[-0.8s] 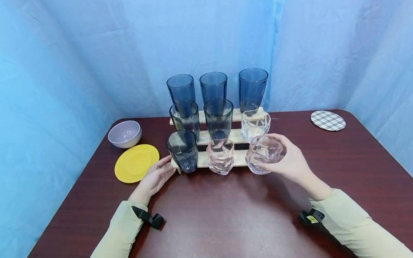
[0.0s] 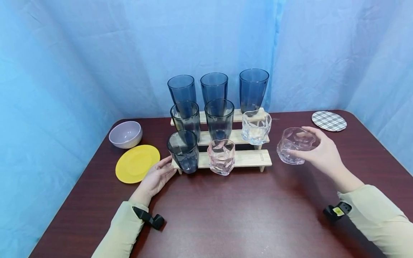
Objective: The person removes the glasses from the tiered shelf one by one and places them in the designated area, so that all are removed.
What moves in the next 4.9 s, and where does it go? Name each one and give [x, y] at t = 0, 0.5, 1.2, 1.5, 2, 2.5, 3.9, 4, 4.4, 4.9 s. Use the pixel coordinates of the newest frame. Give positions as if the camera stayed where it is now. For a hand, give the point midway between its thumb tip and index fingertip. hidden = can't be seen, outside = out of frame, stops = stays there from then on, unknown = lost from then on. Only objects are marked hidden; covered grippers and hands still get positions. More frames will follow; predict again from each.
pink faceted short glass: [296, 146] [307, 140] [308, 131] [309, 128] stops
right hand: [297, 139] [308, 134] [310, 126] [311, 123] [311, 122] [313, 122] [321, 123] [320, 125] [303, 133] [280, 142]

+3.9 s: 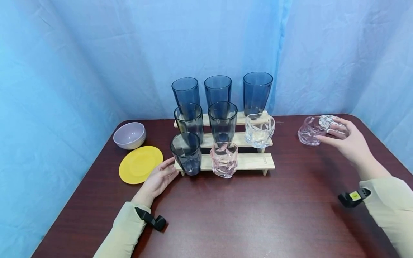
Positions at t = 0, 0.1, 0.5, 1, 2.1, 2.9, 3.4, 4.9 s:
right hand: [325, 126] [324, 128] [307, 137] [284, 145] [239, 157] [230, 155] [228, 155] [234, 154]

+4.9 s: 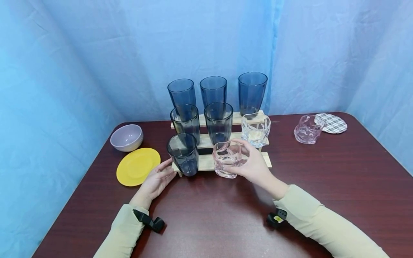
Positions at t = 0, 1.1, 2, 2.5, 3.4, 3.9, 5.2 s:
pink faceted short glass: [227, 159] [267, 161] [288, 151] [284, 141] [283, 131] stops
right hand: [231, 153] [269, 155] [291, 142] [289, 134] [289, 127] [288, 125] [295, 129]

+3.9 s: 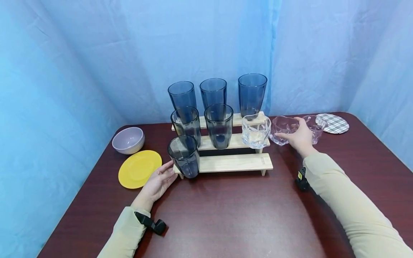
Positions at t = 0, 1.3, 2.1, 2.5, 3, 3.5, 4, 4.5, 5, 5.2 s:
right hand: [288, 126] [296, 129] [294, 140] [271, 148] [248, 150] [219, 154] [203, 152] [193, 152] stops

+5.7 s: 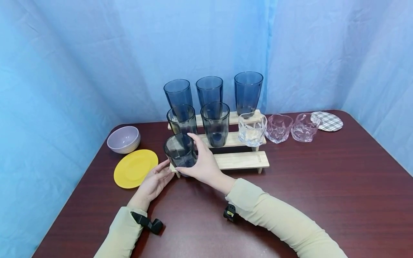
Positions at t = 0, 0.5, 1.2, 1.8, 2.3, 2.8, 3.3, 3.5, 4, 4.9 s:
tall smoky gray glass: [181, 155] [180, 156] [191, 157] [217, 160] [250, 155] [286, 153] [319, 148] [332, 146] [351, 142] [360, 136]
right hand: [186, 150] [185, 150] [195, 153] [221, 156] [254, 151] [291, 148] [326, 142] [340, 139] [358, 133] [371, 130]

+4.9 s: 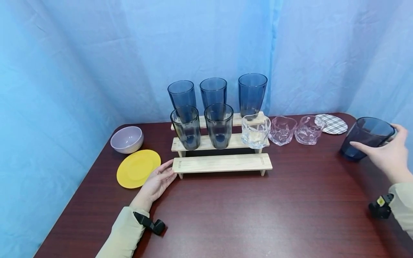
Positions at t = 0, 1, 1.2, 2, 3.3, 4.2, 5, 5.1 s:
right hand: [376, 133] [384, 133] [385, 132] [399, 123] [311, 128] [268, 125] [259, 125] [259, 125]

